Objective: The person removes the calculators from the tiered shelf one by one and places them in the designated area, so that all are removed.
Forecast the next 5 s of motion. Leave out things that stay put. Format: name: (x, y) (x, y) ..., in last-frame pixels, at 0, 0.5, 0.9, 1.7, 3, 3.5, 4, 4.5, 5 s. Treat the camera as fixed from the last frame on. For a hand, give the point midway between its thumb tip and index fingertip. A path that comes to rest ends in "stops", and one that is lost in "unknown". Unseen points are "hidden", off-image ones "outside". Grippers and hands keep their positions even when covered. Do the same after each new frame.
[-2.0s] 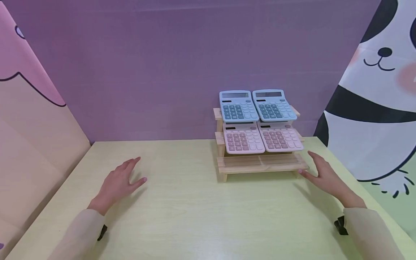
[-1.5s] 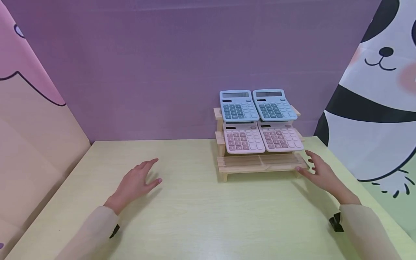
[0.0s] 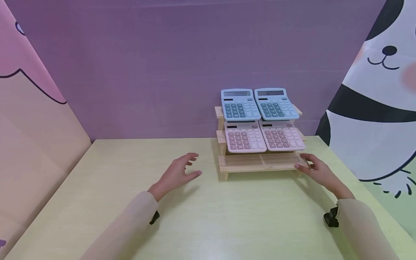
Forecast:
left hand: (208, 163) (222, 164) (228, 162) (232, 161) stops

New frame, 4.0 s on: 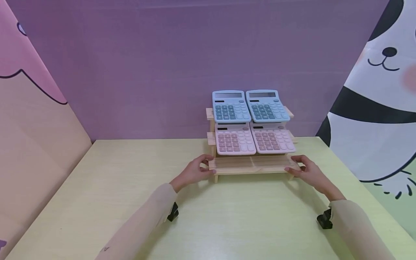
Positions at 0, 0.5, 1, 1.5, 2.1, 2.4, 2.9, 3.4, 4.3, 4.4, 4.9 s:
right hand: (293, 161) (294, 162) (295, 162) (296, 163) (296, 163) (297, 163) (297, 163) (297, 164) (299, 163) (299, 162) (305, 150)

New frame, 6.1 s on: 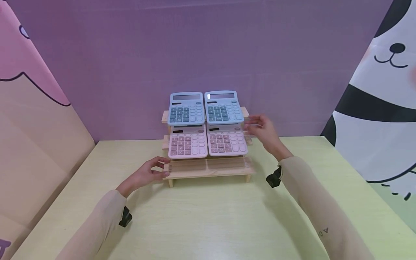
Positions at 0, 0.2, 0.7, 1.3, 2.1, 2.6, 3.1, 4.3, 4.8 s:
blue calculator: (224, 108) (224, 108) (224, 108) (224, 107) (224, 108) (226, 107) (231, 105) (257, 106) (268, 108)
right hand: (254, 122) (251, 121) (247, 119) (247, 118) (247, 118) (249, 117) (254, 117) (279, 118) (291, 120)

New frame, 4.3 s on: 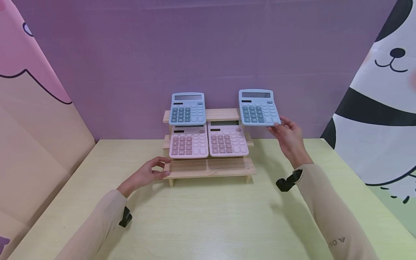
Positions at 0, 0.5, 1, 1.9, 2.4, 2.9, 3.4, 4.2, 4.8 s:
blue calculator: (259, 108) (269, 110) (272, 119) (272, 135) (270, 140) (269, 145) stops
right hand: (280, 120) (291, 122) (294, 130) (293, 144) (291, 148) (289, 152) (289, 154) stops

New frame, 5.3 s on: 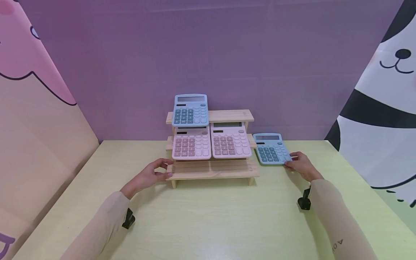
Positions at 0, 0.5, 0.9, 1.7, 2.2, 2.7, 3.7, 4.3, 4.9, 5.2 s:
right hand: (292, 159) (292, 158) (292, 158) (292, 145) (283, 140) (269, 136) (249, 128) (234, 127) (221, 124) (217, 122)

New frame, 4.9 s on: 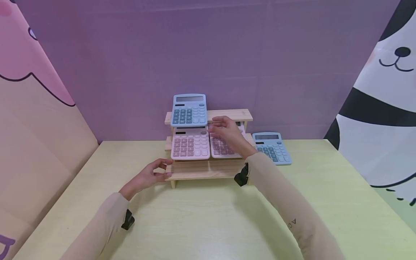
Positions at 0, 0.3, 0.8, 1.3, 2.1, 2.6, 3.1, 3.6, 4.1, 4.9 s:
blue calculator: (189, 110) (189, 110) (189, 110) (189, 110) (189, 111) (190, 111) (192, 111) (197, 112) (207, 112) (222, 115)
right hand: (220, 124) (216, 122) (213, 121) (213, 120) (213, 121) (214, 120) (215, 121) (220, 121) (230, 122) (245, 126)

